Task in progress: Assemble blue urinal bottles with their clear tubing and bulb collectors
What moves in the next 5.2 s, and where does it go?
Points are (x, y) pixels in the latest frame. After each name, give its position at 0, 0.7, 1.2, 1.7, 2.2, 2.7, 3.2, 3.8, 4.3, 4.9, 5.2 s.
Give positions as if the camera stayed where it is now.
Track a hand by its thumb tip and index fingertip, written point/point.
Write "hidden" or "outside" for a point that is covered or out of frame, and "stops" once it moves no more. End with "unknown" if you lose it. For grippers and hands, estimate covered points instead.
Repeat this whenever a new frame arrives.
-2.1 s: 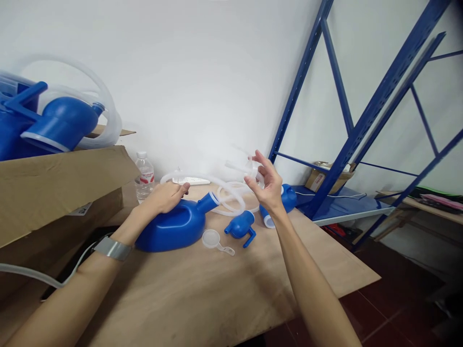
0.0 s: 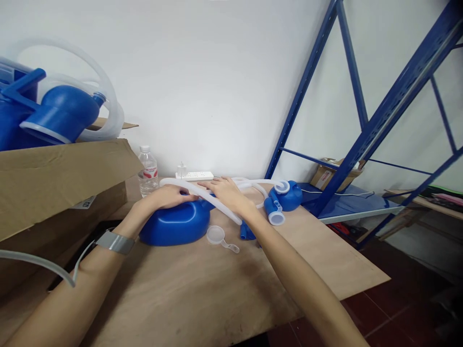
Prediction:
left hand: (199, 196)/(195, 195) (195, 192)/(194, 198) (202, 194)/(196, 201) (196, 196)/(197, 201) (197, 198)/(200, 201) (196, 199)/(196, 202) (202, 199)/(200, 202) (202, 198)/(204, 199) (203, 196)/(200, 201) (206, 196)/(200, 200) (202, 196)/(197, 201)
right hand: (203, 194)/(198, 185) (200, 194)/(198, 181) (204, 192)/(200, 193) (204, 192)/(199, 191) (202, 198)/(199, 193) (202, 197)/(201, 195) (203, 196)/(201, 197) (203, 193)/(199, 196) (214, 182)/(206, 190) (214, 191)/(206, 193) (213, 180)/(204, 186)

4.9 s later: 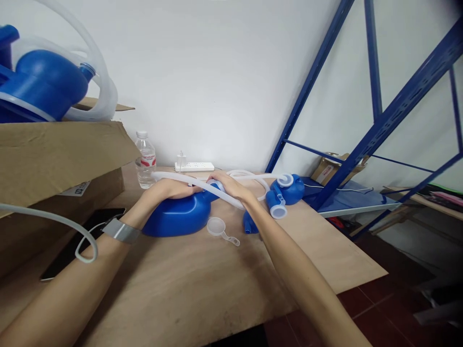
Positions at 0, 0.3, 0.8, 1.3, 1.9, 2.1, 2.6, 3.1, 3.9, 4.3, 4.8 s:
clear corrugated tubing: (200, 184) (201, 186) (192, 180) (196, 173) (241, 164) (241, 172) (243, 177) (234, 176) (233, 181) (236, 181) (230, 185)
blue bulb collector with handle: (251, 222) (251, 222) (251, 222) (251, 222) (251, 222) (251, 222) (257, 225) (267, 193) (246, 222) (261, 240) (264, 235)
left hand: (207, 186)/(201, 190) (203, 186)/(197, 191) (195, 175)/(200, 173) (189, 159)/(200, 160) (204, 166)/(203, 159) (199, 143)/(191, 140) (234, 176)/(243, 170) (228, 180)/(231, 176) (233, 201)/(235, 188) (238, 209)/(231, 187) (209, 198)/(217, 191)
right hand: (216, 181)/(207, 183) (215, 170)/(205, 176) (222, 200)/(215, 187) (228, 197)/(215, 182) (265, 155)/(261, 160) (252, 179)/(251, 181) (263, 248)/(246, 207) (278, 188)/(255, 177) (255, 193)/(231, 184) (265, 211)/(239, 201) (266, 202)/(245, 199)

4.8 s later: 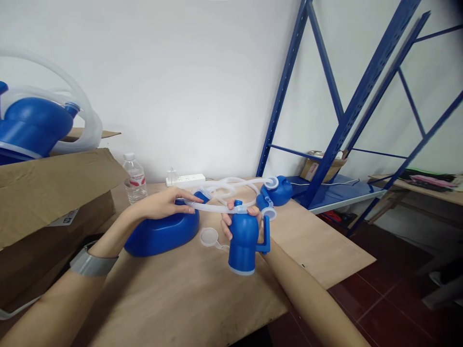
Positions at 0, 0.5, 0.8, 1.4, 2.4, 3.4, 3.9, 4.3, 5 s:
clear corrugated tubing: (215, 196) (213, 193) (214, 192) (210, 193) (211, 194) (212, 187) (203, 188) (201, 187) (199, 187)
blue bulb collector with handle: (244, 240) (232, 238) (236, 239) (246, 243) (248, 242) (247, 215) (234, 196) stops
left hand: (196, 211)/(204, 204) (218, 208)/(221, 212) (213, 206)/(210, 207) (206, 214)/(206, 215) (214, 215)/(215, 217) (205, 194)/(204, 197) (202, 199)/(203, 198) (203, 200)/(199, 206) (205, 203)/(206, 201)
right hand: (249, 208)/(230, 208) (225, 206)/(215, 215) (227, 207)/(212, 215) (217, 218)/(205, 221) (213, 208)/(210, 235) (243, 181)/(215, 191) (237, 187)/(237, 184) (237, 188)/(237, 189) (239, 189)/(237, 188)

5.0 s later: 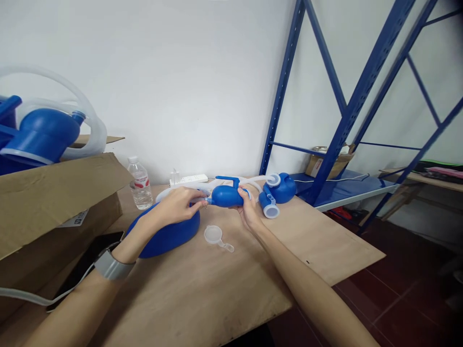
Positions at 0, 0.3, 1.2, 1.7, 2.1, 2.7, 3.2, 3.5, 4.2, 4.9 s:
blue bulb collector with handle: (228, 196) (229, 195) (231, 198) (236, 197) (239, 199) (237, 198) (235, 196) (236, 196) (233, 200) (233, 194)
left hand: (206, 203)/(208, 200) (209, 202)/(209, 192) (204, 205)/(204, 209) (203, 208)/(203, 214) (215, 214)/(205, 222) (213, 212)/(212, 219) (215, 209)/(215, 204) (215, 207)/(214, 202) (213, 212)/(208, 212) (213, 206)/(207, 209)
right hand: (239, 188)/(239, 187) (242, 188)/(241, 186) (243, 189)/(242, 188) (247, 191)/(248, 187) (251, 195)/(253, 189) (250, 194)/(250, 189) (248, 189)/(248, 188) (248, 190)/(249, 188) (244, 193)/(247, 189) (244, 187)/(246, 186)

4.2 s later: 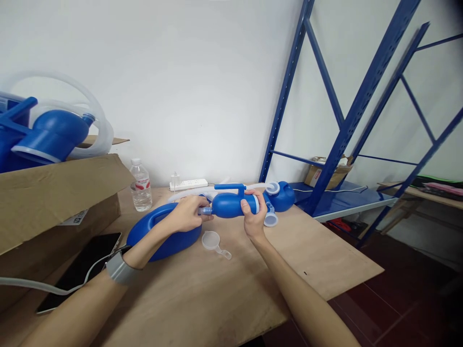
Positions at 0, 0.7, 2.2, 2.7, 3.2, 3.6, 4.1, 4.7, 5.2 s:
blue bulb collector with handle: (232, 205) (232, 200) (228, 203) (230, 202) (232, 201) (234, 200) (235, 198) (234, 191) (236, 195)
left hand: (212, 216)/(207, 216) (212, 210)/(206, 213) (209, 212)/(206, 198) (208, 211)/(206, 198) (211, 211)/(204, 197) (213, 216)/(203, 196) (215, 210)/(203, 195) (215, 192)/(214, 194) (215, 193)/(212, 197)
right hand: (243, 199)/(246, 195) (244, 193)/(245, 193) (238, 198)/(242, 195) (240, 194)/(243, 193) (241, 194)/(246, 190) (240, 197)/(250, 187) (242, 196)/(250, 188) (228, 202)/(224, 185) (213, 207)/(209, 210)

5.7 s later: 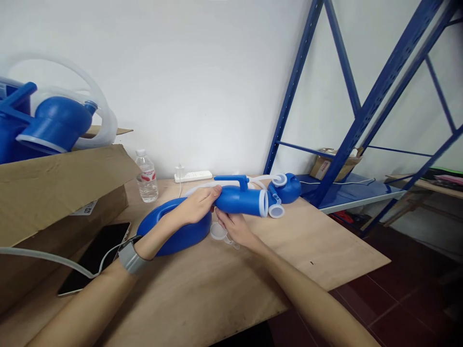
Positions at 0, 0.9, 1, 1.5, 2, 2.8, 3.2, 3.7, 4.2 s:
clear corrugated tubing: (204, 186) (202, 177) (202, 176) (202, 176) (201, 175) (200, 177) (204, 177) (217, 179) (216, 178)
blue bulb collector with handle: (241, 200) (252, 180) (253, 184) (250, 180) (239, 186) (235, 194) (240, 190) (254, 189) (238, 198)
clear round cap with strap: (220, 231) (220, 231) (220, 231) (220, 231) (220, 231) (220, 231) (220, 231) (220, 231) (222, 241)
left hand: (222, 185)/(219, 206) (219, 196)/(215, 200) (220, 197)/(215, 199) (220, 194)/(216, 197) (213, 188)/(213, 192) (219, 204)/(214, 196) (220, 203)/(220, 188) (222, 233)/(231, 221) (216, 243)/(224, 236)
right hand: (216, 209)/(221, 219) (225, 195)/(233, 208) (223, 195)/(231, 207) (227, 191)/(226, 207) (254, 183)/(255, 176) (247, 188)/(249, 184) (252, 186)/(252, 184) (264, 187)/(264, 188) (242, 196)/(249, 186)

